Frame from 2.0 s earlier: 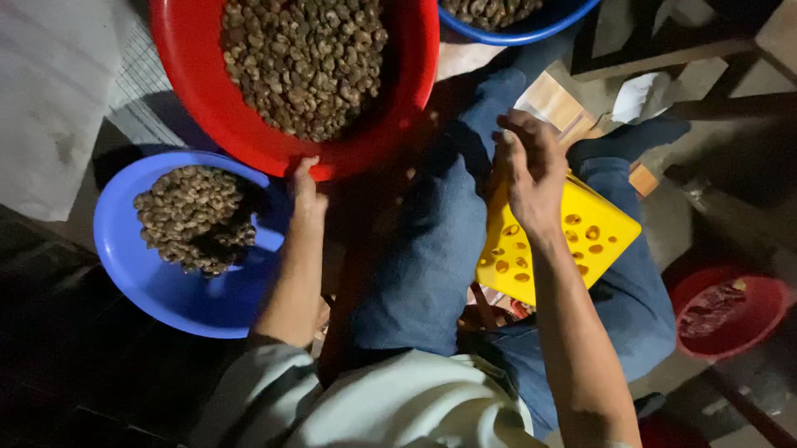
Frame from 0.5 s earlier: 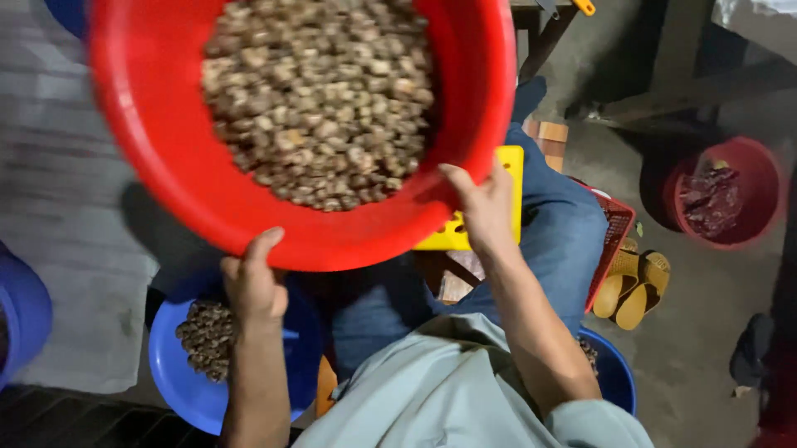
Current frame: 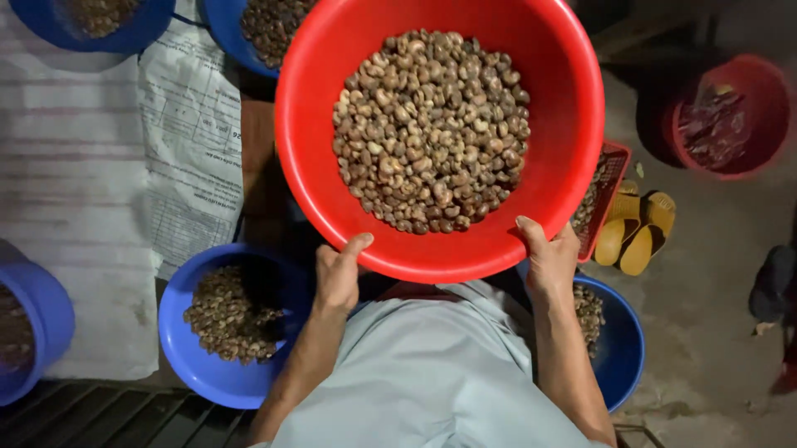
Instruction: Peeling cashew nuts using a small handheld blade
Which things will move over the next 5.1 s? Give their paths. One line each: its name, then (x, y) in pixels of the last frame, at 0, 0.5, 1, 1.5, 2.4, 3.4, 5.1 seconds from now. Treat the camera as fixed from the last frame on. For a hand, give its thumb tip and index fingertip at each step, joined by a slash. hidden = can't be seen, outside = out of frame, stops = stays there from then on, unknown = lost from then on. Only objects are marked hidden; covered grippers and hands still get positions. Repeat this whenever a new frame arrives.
large red basin of cashews: (438, 122) (448, 146) (389, 175) (389, 175) (389, 175) (426, 127) (430, 142)
left hand: (383, 226)/(363, 234) (343, 235)/(344, 231) (293, 195)/(282, 173) (290, 195)/(280, 175) (283, 194)/(272, 181) (313, 195)/(271, 154) (260, 162)/(261, 155)
right hand: (519, 217)/(532, 214) (557, 213)/(609, 180) outside/(206, 417) (243, 447)/(218, 402) (370, 302)/(343, 264) (412, 255)/(429, 257) outside

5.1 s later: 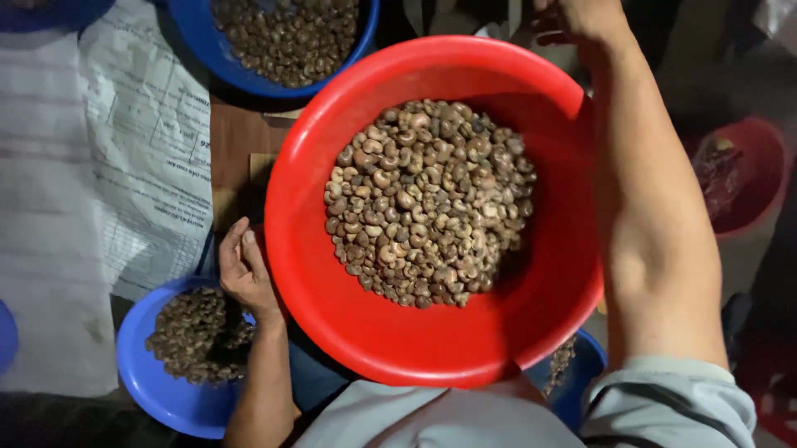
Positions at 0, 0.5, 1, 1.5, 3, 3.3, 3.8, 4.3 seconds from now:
large red basin of cashews: (438, 212) (440, 218) (428, 190) (360, 182) (365, 211) (366, 206) (376, 200) (402, 166)
left hand: (245, 233)/(245, 224) (242, 262)/(252, 250) (251, 179)/(250, 177) (245, 141)/(239, 150) (244, 134)/(227, 121) (247, 130)/(230, 119) (256, 127)/(239, 115) (263, 128)/(253, 132)
right hand: outside (607, 242)/(609, 207) (583, 288)/(605, 254) (611, 168)/(604, 159) (443, 80)/(449, 78) (435, 80)/(446, 77) (459, 82)/(456, 80) (574, 118)/(572, 115)

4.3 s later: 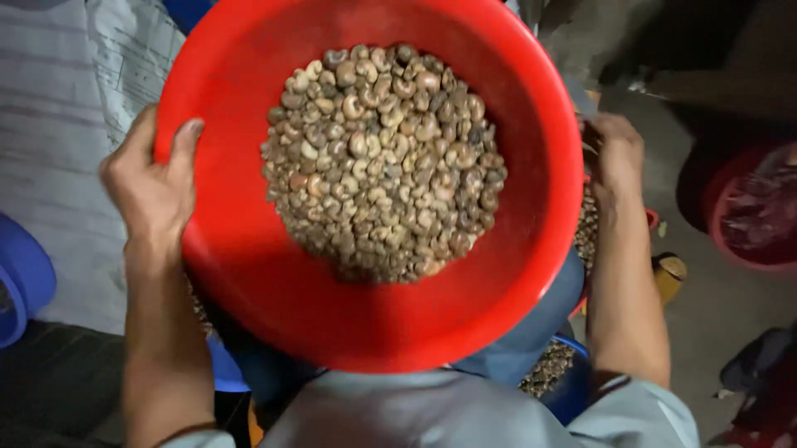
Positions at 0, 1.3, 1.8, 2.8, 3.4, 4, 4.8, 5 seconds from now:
large red basin of cashews: (371, 168) (394, 245) (402, 248) (411, 312) (392, 305) (387, 286) (388, 334) (388, 334)
small gray peeling blade: hidden (637, 181) (639, 198) (651, 224) (629, 202) (641, 215) (658, 235) (480, 266)
left hand: (192, 122)/(181, 125) (250, 287)/(246, 275) (210, 274)/(209, 266) (290, 392)/(236, 366) (296, 395)/(299, 374) (302, 422)/(309, 381) (390, 357)/(405, 326) (409, 297)/(425, 272)
right hand: (589, 125)/(588, 121) (651, 222)/(653, 216) (645, 244)/(648, 246) (654, 250)/(666, 244) (643, 220)/(654, 211) (644, 171)/(626, 184) (702, 276)/(686, 263) (528, 291)/(520, 283)

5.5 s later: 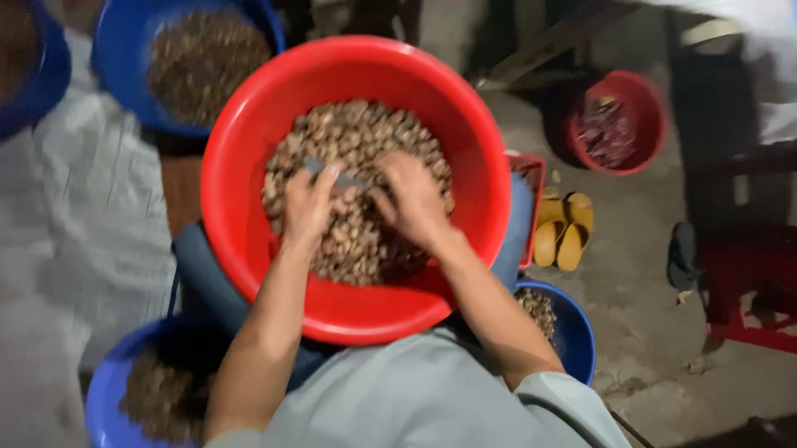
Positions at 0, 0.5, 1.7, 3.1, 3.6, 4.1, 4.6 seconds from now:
small gray peeling blade: (330, 173) hidden (327, 177) (328, 180) (314, 176) (306, 178) (327, 179)
left hand: (336, 167)/(337, 167) (350, 188)/(348, 184) (344, 170)/(347, 153) (341, 167)/(350, 161) (338, 168)/(330, 155) (329, 169)/(329, 159) (344, 172)/(346, 158)
right hand: (373, 190)/(376, 166) (398, 189)/(396, 171) (363, 158)/(360, 153) (368, 162)/(368, 159) (560, 238)/(563, 249) (551, 230)/(552, 223) (382, 178)/(381, 163)

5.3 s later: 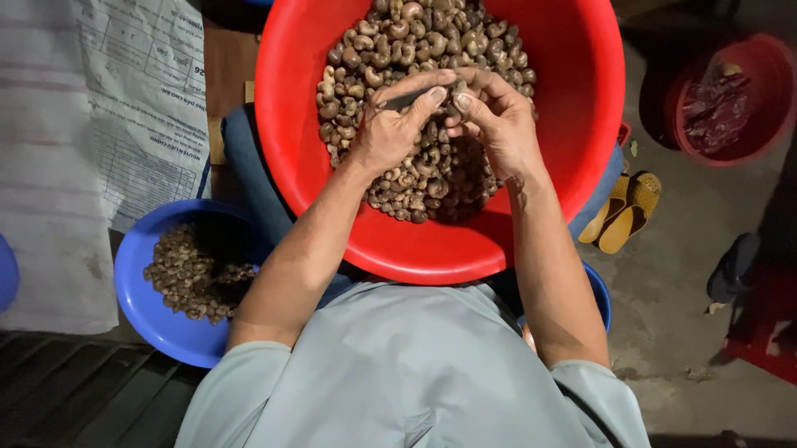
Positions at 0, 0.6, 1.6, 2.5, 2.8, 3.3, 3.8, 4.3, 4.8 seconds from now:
small gray peeling blade: (413, 98) (411, 97) (403, 99) (415, 105) (412, 101) (409, 98) (403, 93) (395, 92) (402, 95)
cashew nut: hidden hidden hidden (452, 100) (458, 95) (452, 91) (455, 88) (629, 77) hidden
left hand: (439, 93)/(452, 76) (437, 97)/(452, 83) (431, 92)/(442, 75) (440, 104)/(452, 83) (438, 100)/(450, 82) (435, 99)/(444, 73) (432, 91)/(445, 76) (420, 85)/(429, 68) (421, 88)/(427, 73)
right hand: (458, 99)/(456, 73) (458, 101)/(457, 75) (655, 131)/(662, 117) (456, 96)/(451, 86) (452, 100)/(454, 66) (452, 96)/(450, 75) (458, 98)/(454, 77) (622, 82)/(641, 68) (649, 139)/(657, 131)

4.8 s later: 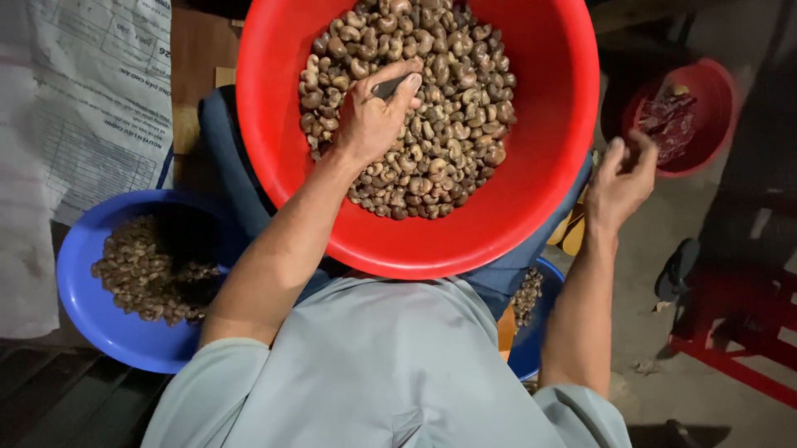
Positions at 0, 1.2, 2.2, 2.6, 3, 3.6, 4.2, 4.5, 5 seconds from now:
small gray peeling blade: (394, 86) (400, 91) (399, 90) (403, 94) (408, 103) (409, 99) (394, 87) stops
cashew nut: hidden (441, 88) (636, 122) hidden hidden hidden hidden hidden hidden
left hand: (414, 79)/(419, 65) (427, 89)/(439, 70) (423, 89)/(431, 74) (426, 93)/(432, 80) (428, 103)/(433, 88) (432, 97)/(442, 79) (425, 85)/(439, 73) stops
right hand: (622, 143)/(628, 135) (438, 90)/(436, 67) (634, 123)/(641, 113) (610, 150)/(633, 137) (490, 100)/(502, 72) (447, 106)/(445, 95) (444, 92)/(441, 68) (454, 91)/(443, 67) (451, 92)/(443, 62)

